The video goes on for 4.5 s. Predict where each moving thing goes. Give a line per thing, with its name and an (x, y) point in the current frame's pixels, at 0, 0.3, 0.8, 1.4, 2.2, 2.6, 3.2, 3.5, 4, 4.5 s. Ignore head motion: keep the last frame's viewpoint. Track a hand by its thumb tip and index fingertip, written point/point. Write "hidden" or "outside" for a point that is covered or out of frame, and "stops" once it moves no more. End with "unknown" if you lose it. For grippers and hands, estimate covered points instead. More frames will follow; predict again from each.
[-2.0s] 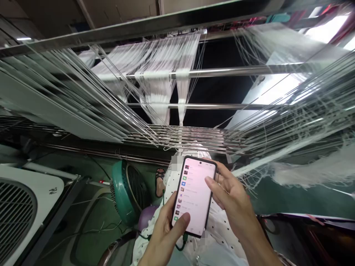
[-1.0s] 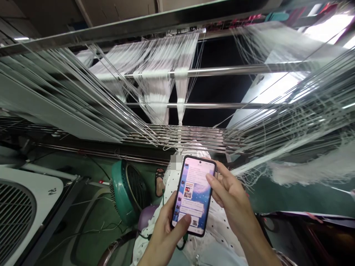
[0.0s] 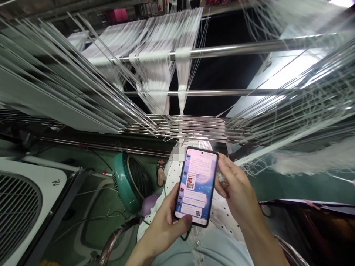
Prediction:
left hand: (195, 212)/(189, 180) (193, 208)/(187, 178) (193, 210)/(187, 179) (193, 210)/(183, 179) stops

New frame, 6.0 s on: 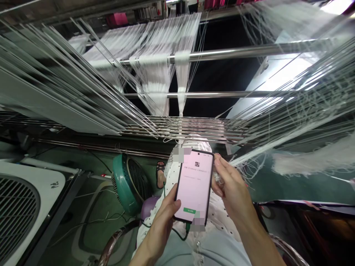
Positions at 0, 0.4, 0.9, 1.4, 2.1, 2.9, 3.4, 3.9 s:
left hand: (177, 198)/(181, 180) (177, 199)/(181, 181) (189, 211)/(182, 178) (189, 213)/(180, 181) (194, 210)/(185, 178) stops
right hand: (213, 157)/(208, 165) (213, 157)/(208, 165) (213, 158)/(204, 160) (212, 158)/(204, 157) (213, 159)/(204, 158) (212, 158)/(204, 159) (210, 157)/(206, 163) (211, 158)/(206, 163)

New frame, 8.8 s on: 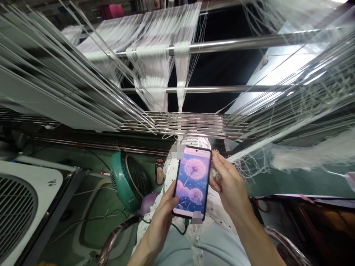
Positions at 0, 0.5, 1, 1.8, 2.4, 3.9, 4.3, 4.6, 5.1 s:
right hand: (210, 154)/(202, 154) (210, 156)/(211, 170) (210, 155)/(210, 168) (210, 155)/(207, 165) (211, 155)/(207, 166) (211, 156)/(209, 170) (210, 155)/(208, 169) (210, 155)/(208, 168) (211, 155)/(209, 171)

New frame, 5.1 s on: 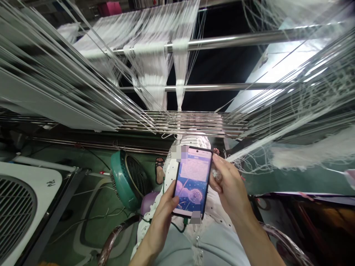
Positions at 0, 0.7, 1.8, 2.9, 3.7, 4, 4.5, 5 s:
black smartphone: (192, 183) (192, 183) (193, 183) (193, 183) (193, 182) (190, 181) (185, 179) (187, 179)
right hand: (210, 154)/(209, 169) (210, 155)/(207, 167) (210, 154)/(208, 168) (209, 154)/(205, 164) (209, 155)/(206, 166) (202, 161)/(196, 154) (196, 181)/(195, 151) (196, 185)/(195, 153)

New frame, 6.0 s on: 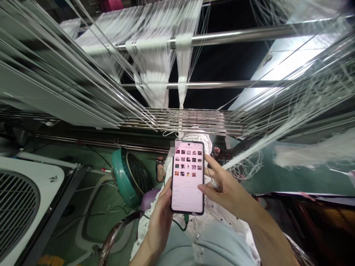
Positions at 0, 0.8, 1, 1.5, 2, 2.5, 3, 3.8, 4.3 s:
black smartphone: (188, 177) (188, 176) (188, 176) (188, 177) (189, 176) (189, 176) (194, 182) stops
left hand: (167, 188)/(176, 174) (170, 187)/(176, 173) (170, 187)/(176, 173) (171, 187)/(177, 172) (172, 190)/(174, 175) (172, 189)/(174, 175) (176, 191)/(180, 177) (185, 194)/(180, 181) (185, 195)/(180, 181)
right hand: (198, 183)/(199, 151) (196, 173)/(193, 152) (197, 173)/(193, 151) (201, 167)/(195, 154) stops

